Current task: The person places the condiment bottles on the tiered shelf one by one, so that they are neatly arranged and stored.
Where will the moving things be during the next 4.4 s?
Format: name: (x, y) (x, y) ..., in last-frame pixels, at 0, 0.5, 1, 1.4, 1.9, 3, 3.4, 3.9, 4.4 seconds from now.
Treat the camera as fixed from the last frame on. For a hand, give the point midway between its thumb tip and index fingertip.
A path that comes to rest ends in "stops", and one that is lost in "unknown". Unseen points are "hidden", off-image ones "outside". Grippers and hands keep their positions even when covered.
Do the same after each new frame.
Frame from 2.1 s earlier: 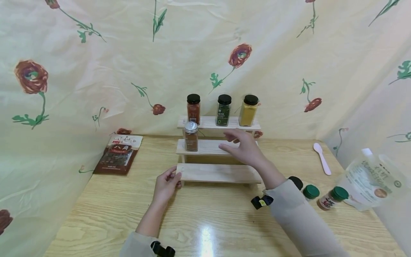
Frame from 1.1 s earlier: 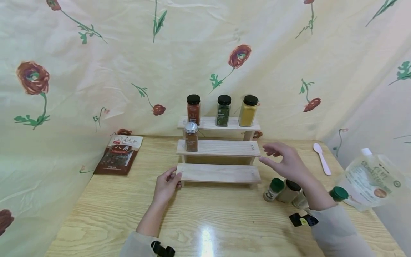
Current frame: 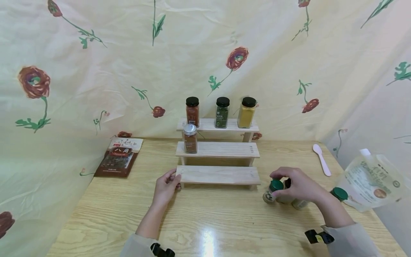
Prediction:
green-capped spice bottle with black-and-white label: (272, 191) (272, 187) (271, 170) (262, 153) (245, 142) (221, 139) stops
right hand: (276, 186) (279, 184) (278, 165) (269, 149) (251, 137) (224, 133) (225, 131) (226, 132) (239, 136)

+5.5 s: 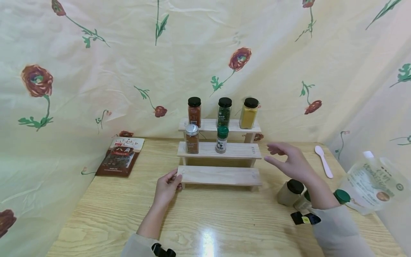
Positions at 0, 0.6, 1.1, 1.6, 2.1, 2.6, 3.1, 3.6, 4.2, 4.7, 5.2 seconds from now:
black-capped square jar of gray-beige powder: (290, 193) (290, 193) (290, 193) (292, 193) (292, 194) (287, 187) (286, 168) (278, 153) (265, 144) (254, 142) (250, 140)
right hand: (272, 152) (289, 162) (295, 175) (299, 188) (297, 188) (294, 182) (295, 161) (289, 146) (276, 136) (263, 132) (258, 131)

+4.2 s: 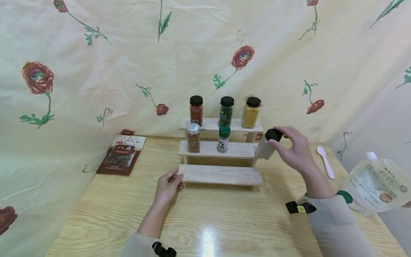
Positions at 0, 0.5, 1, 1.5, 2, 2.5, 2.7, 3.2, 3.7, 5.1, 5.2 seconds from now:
black-capped square jar of gray-beige powder: (268, 144) (256, 141) (252, 139) stops
green-capped bottle of pale powder: (307, 202) (307, 202) (307, 202) (307, 202) (307, 202) (307, 202) (307, 202) (307, 202) (307, 197) (269, 173) (266, 172)
right hand: (278, 136) (265, 132) (260, 130) (270, 137) (286, 158) (303, 172) (308, 176) (313, 189) (314, 192) (280, 168) (277, 167)

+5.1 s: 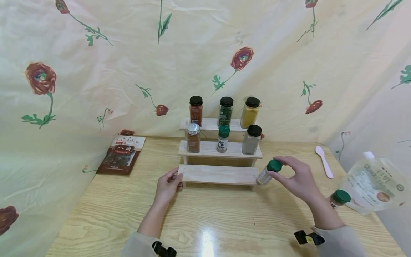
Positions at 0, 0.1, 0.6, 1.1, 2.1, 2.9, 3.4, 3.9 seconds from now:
green-capped bottle of pale powder: (268, 172) (266, 171) (252, 168) (236, 164) (215, 164) (209, 166) stops
right hand: (279, 168) (276, 167) (260, 163) (243, 158) (220, 157) (216, 160) (240, 164) (266, 167)

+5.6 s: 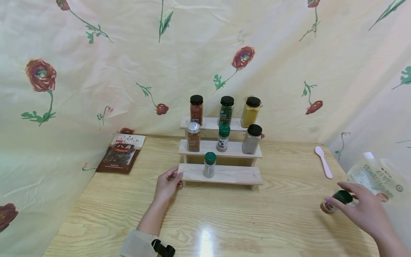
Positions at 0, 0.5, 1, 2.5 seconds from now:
green-capped bottle of brown spice: (335, 202) (336, 202) (317, 190) (254, 164)
right hand: (338, 191) (343, 194) (325, 184) (262, 158)

